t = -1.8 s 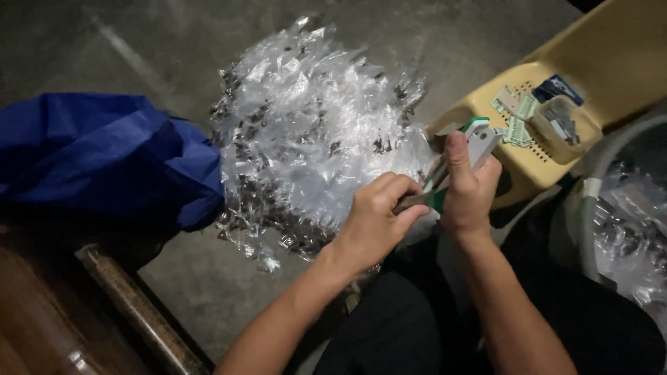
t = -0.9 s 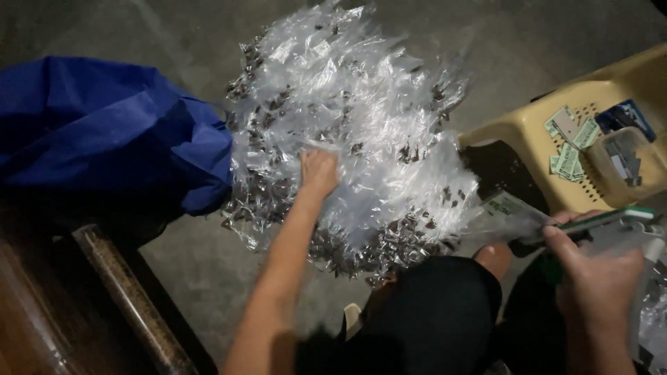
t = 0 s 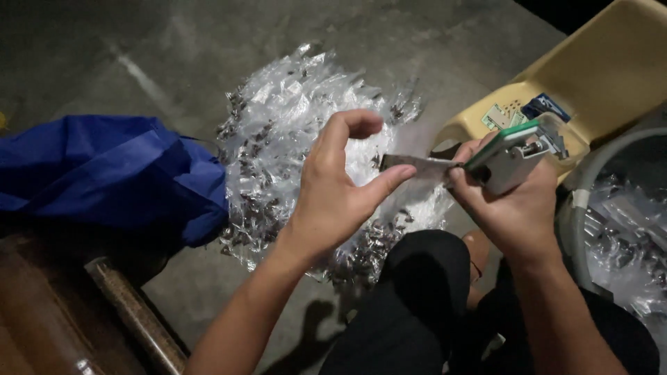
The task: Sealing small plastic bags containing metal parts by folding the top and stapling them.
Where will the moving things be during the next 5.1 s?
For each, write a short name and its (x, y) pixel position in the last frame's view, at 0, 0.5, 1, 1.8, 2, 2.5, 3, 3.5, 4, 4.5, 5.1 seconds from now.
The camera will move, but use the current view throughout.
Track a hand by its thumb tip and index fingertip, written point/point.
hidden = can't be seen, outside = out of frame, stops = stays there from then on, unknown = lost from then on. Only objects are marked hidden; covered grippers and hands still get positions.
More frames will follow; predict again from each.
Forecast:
green and gray stapler: (508, 156) (496, 167) (451, 142) (542, 170) (545, 178) (466, 185) (520, 188) (497, 184) (485, 144) (473, 149) (496, 189)
label card with clear bags of parts: (417, 171) (412, 188) (410, 202) (467, 178) (470, 189) (410, 184) (442, 194) (415, 195) (422, 207) (425, 208) (432, 194)
left hand: (412, 171)/(380, 121) (381, 186)/(396, 174) (411, 201)/(411, 188) (355, 200)/(344, 193) (350, 207)/(344, 210) (398, 164)/(382, 152) (436, 187)/(450, 182) (424, 196)/(405, 150) (441, 205)/(434, 195) (435, 204)/(427, 194) (433, 192)/(405, 174)
right hand: (449, 167)/(457, 164) (442, 177)/(462, 173) (424, 130)/(427, 151) (498, 177)/(524, 158) (499, 188)/(517, 177) (433, 189)/(450, 179) (460, 190)/(486, 178) (447, 186)/(471, 177) (465, 123)/(457, 152) (452, 123)/(455, 151) (444, 195)/(462, 185)

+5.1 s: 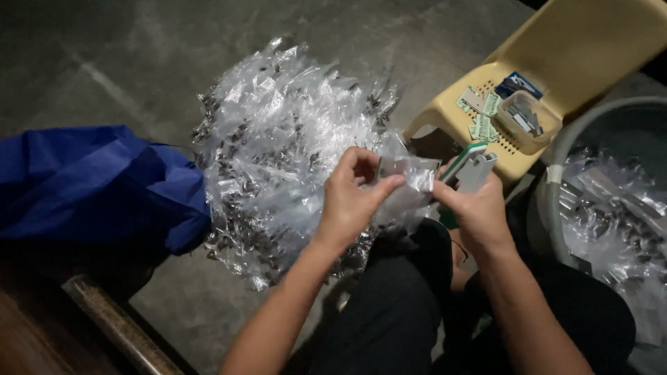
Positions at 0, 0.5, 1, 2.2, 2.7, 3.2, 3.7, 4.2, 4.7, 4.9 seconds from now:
green and gray stapler: (469, 172) (444, 183) (469, 190) (525, 177) (549, 178) (651, 177) outside (605, 342) (627, 306) (623, 298)
label card with clear bags of parts: (406, 182) (404, 188) (413, 193) (452, 190) (474, 197) (554, 208) outside (591, 266) stops
left hand: (406, 179)/(378, 164) (387, 198)/(383, 199) (414, 210)/(410, 133) (478, 201)/(476, 174) (477, 196)/(484, 165) (455, 230)/(454, 217) (446, 182)/(447, 171) (473, 148)/(478, 143) (472, 156)/(477, 151) (467, 148)/(473, 152)
right hand: (420, 182)/(436, 170) (433, 195)/(437, 175) (431, 206)/(440, 191) (484, 197)/(490, 180) (509, 195)/(516, 178) (632, 195)/(657, 173) outside (600, 358)/(617, 330) (608, 306)/(629, 298) (604, 299)/(623, 292)

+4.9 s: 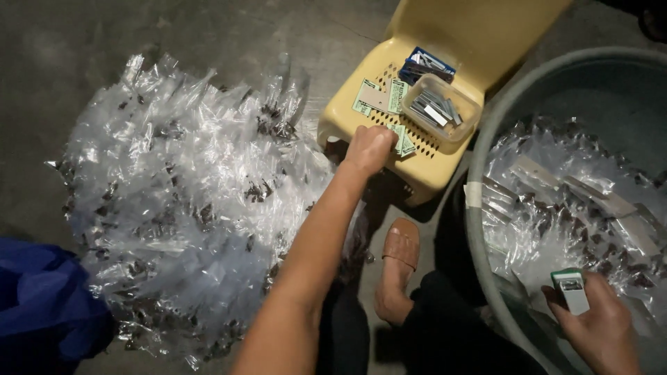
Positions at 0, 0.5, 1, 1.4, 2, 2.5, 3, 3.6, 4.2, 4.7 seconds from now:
green and gray stapler: (570, 292) (580, 266) (405, 234) (370, 264) (374, 278) (299, 336) outside (209, 295) (344, 256) (385, 257)
label card with clear bags of parts: hidden (368, 111) (325, 235) (330, 247) (310, 276) outside outside outside (282, 270) (318, 269)
left hand: (379, 148)/(387, 150) (376, 127)/(378, 124) (341, 280)/(322, 263) (199, 280)/(200, 273) (179, 267)/(164, 265) outside outside outside/(178, 373) (232, 286)/(229, 281) (241, 283)/(245, 285)
right hand: (550, 297)/(569, 284) (548, 273)/(565, 254) (376, 252)/(378, 230) (347, 259)/(361, 250) (336, 283)/(344, 274) (252, 336)/(253, 327) outside (165, 282)/(201, 289) (305, 264)/(311, 255) (342, 261)/(349, 254)

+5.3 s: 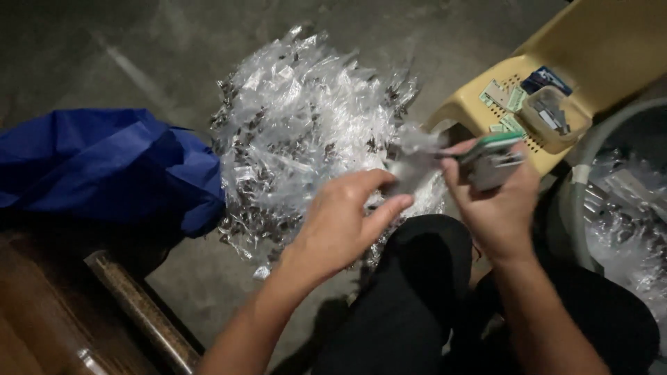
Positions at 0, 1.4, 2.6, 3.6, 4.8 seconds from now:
green and gray stapler: (494, 160) (458, 123) (499, 179) (462, 176) (479, 156)
label card with clear bags of parts: (419, 167) (406, 186) (449, 167) (417, 172) (386, 172)
left hand: (407, 200)/(399, 183) (411, 183)/(409, 172) (309, 222)/(311, 209) (403, 140)/(398, 122) (398, 172)/(386, 159)
right hand: (444, 162)/(461, 154) (432, 108)/(438, 139) (479, 179)/(487, 167) (434, 180)/(446, 170) (435, 155)/(448, 148)

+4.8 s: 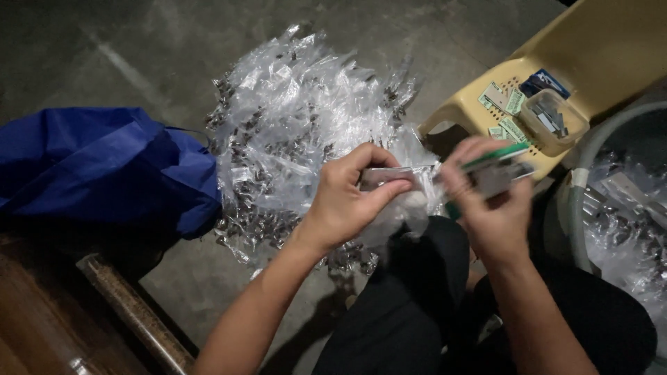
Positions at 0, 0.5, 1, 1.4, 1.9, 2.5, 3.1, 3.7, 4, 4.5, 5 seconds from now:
green and gray stapler: (496, 172) (472, 133) (457, 137) (460, 168) (499, 162) (482, 179) (469, 183) (482, 194) (533, 184) (568, 250) (589, 287)
label card with clear bags of parts: (398, 185) (409, 195) (413, 195) (412, 196) (408, 195) (413, 180) (411, 189) (439, 212) (470, 209) outside (612, 262)
left hand: (410, 186)/(398, 172) (424, 198)/(412, 182) (425, 200)/(411, 189) (412, 202)/(401, 192) (408, 195)/(393, 185) (433, 219)/(384, 156) (401, 193)/(395, 171) (438, 211)/(447, 132) (469, 237)/(472, 204) (450, 206)/(457, 194) (465, 165)/(473, 153)
right hand: (449, 169)/(464, 163) (450, 109)/(449, 138) (437, 118)/(433, 148) (454, 137)/(444, 158) (492, 132)/(474, 156) (430, 189)/(446, 184) (433, 199)/(443, 188) (465, 210)/(478, 180) (497, 209)/(511, 179) outside (587, 298)/(597, 284)

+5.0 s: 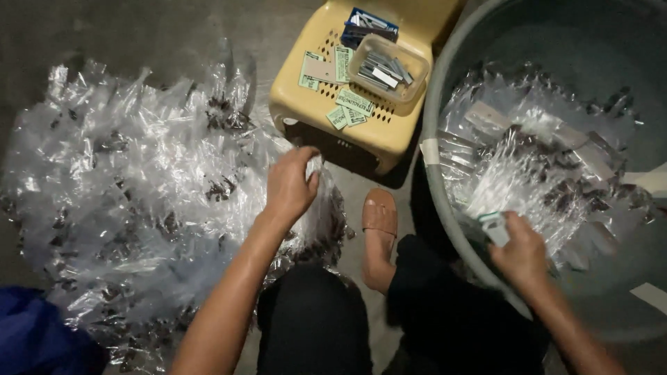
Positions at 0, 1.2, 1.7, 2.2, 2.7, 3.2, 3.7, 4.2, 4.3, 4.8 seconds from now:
green and gray stapler: (494, 229) (513, 195) (348, 205) (346, 209) (354, 211) (230, 302) outside outside (147, 368) (217, 266)
label card with clear bags of parts: (505, 193) (487, 214) hidden hidden hidden hidden hidden hidden hidden hidden
label card with clear bags of parts: (340, 118) (337, 100) (284, 241) (313, 209) (303, 224) (108, 364) outside outside outside (145, 315)
left hand: (316, 171)/(318, 152) (327, 113)/(329, 111) (249, 264)/(253, 269) (162, 310)/(159, 300) (146, 270)/(147, 291) outside outside outside outside (154, 320)/(149, 294)
right hand: (496, 241)/(500, 222) (484, 211)/(492, 193) (327, 232)/(329, 207) (324, 220)/(335, 214) (321, 228)/(334, 203) (187, 312)/(195, 302) outside outside (92, 349)/(121, 350) (181, 277)/(191, 265)

